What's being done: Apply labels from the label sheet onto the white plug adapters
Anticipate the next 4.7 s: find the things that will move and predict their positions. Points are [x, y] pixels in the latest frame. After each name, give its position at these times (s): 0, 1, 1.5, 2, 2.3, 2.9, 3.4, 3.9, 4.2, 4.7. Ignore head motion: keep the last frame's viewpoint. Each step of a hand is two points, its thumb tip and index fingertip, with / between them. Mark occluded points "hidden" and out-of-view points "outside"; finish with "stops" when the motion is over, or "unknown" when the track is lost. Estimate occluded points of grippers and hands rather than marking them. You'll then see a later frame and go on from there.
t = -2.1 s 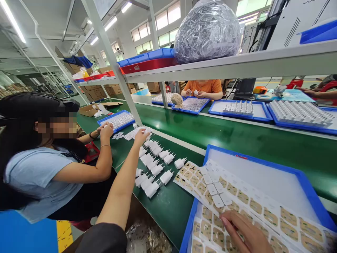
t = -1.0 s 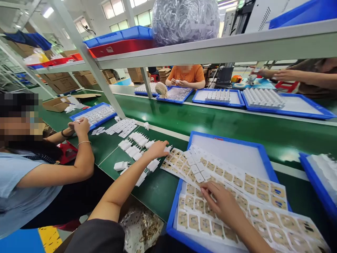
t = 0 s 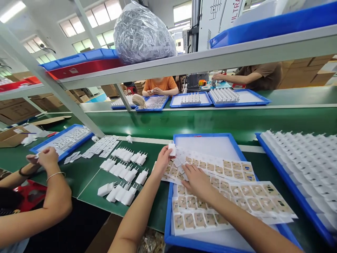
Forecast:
white plug adapter: [172, 150] [177, 150] [179, 150] [176, 148] [171, 146] [186, 163] [185, 163] [195, 172] [197, 176] [198, 182]
clear sheet of white labels: [180, 162] [210, 162] [208, 161] [215, 149] [210, 157] [208, 162] [207, 162] [206, 166] [207, 169] [208, 175]
backing sheet with tan squares: [211, 181] [202, 170] [203, 171] [204, 168] [195, 184] stops
left hand: [172, 149]/[173, 147] [172, 150]/[178, 148] [176, 151]/[179, 149] [174, 151]/[176, 148] [170, 148]/[172, 146] [189, 167]/[194, 162] [190, 169]/[194, 164] [198, 187]/[201, 174] [200, 190]/[203, 177] [200, 196]/[207, 182]
right hand: [184, 179]/[182, 166] [215, 154]/[212, 153] [216, 154]/[214, 153] [229, 150]/[227, 146] [220, 153]/[217, 151] [218, 155]/[215, 154] [216, 154]/[213, 154] [203, 167]/[199, 162] [202, 168]/[198, 162] [204, 176]/[198, 173]

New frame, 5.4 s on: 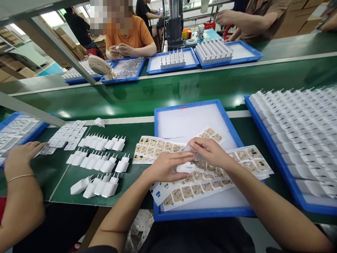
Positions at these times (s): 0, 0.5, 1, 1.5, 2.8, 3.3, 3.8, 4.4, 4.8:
white plug adapter: [184, 167] [184, 164] [181, 153] [169, 141] [178, 152] [176, 150] [178, 148] [183, 149] [182, 145]
clear sheet of white labels: [195, 158] [199, 153] [183, 137] stops
white square label: hidden [196, 137] [214, 124] [198, 130] [183, 155] [178, 152] [182, 148] [182, 145] [179, 144]
left hand: [189, 177]/[197, 158] [189, 175]/[195, 153] [187, 160]/[188, 146] [168, 136]/[173, 136] [173, 150]/[178, 144] [169, 146]/[177, 142] [172, 145]/[175, 140] [176, 146]/[184, 144] [180, 154]/[181, 138]
right hand: [190, 144]/[192, 153] [198, 131]/[194, 138] [216, 120]/[210, 124] [202, 128]/[199, 126] [190, 152]/[182, 143] [184, 155]/[183, 140] [191, 154]/[186, 146] [192, 153]/[188, 142] [191, 152]/[186, 141]

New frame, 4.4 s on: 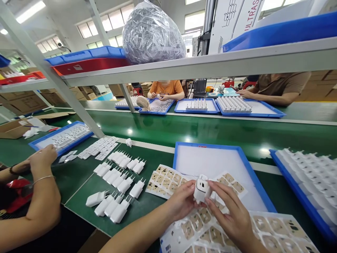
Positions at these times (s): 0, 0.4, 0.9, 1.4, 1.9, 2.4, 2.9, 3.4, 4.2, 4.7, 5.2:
white plug adapter: [202, 190] [202, 186] [198, 186] [198, 187] [198, 188] [197, 187] [197, 188] [197, 188] [197, 190] [197, 194] [194, 197]
white square label: [202, 185] [199, 183] [195, 185] [200, 188] [201, 188] [200, 188] [200, 188] [200, 188] [198, 190] [197, 194] [194, 197]
left hand: [195, 185]/[202, 185] [199, 194]/[201, 178] [198, 193]/[198, 177] [199, 197]/[199, 177] [201, 198]/[199, 180] [201, 198]/[199, 181] [201, 199]/[199, 181] [201, 199]/[199, 181] [200, 193]/[203, 181] [200, 197]/[204, 182] [206, 205]/[206, 189]
right hand: [211, 198]/[209, 184] [210, 196]/[207, 181] [208, 197]/[204, 182] [207, 197]/[201, 187] [205, 197]/[201, 186] [205, 197]/[200, 187] [204, 197]/[200, 187] [205, 198]/[200, 187] [204, 201]/[199, 187] [201, 202]/[197, 187] [199, 203]/[194, 190]

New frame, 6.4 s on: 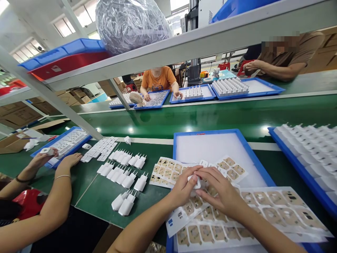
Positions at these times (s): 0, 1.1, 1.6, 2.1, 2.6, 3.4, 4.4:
white plug adapter: [194, 181] [202, 176] [202, 178] [204, 179] [206, 179] [203, 182] [204, 184]
white square label: [194, 182] [203, 178] [203, 179] [205, 180] [207, 180] [203, 182] [205, 185]
left hand: [197, 176]/[202, 167] [199, 178]/[200, 164] [202, 183]/[201, 166] [201, 182]/[201, 169] [202, 183]/[201, 171] [207, 192]/[207, 173] [203, 183]/[204, 175]
right hand: [198, 189]/[194, 175] [203, 181]/[199, 168] [203, 184]/[195, 170] [203, 185]/[195, 171] [205, 184]/[196, 171] [205, 182]/[195, 176] [201, 188]/[193, 173]

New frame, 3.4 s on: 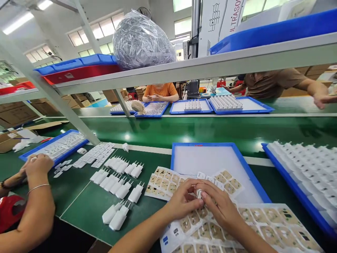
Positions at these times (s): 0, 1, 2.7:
left hand: [205, 205]/[204, 185] [200, 195]/[201, 187] unknown
right hand: [202, 194]/[193, 188] [198, 201]/[191, 185] unknown

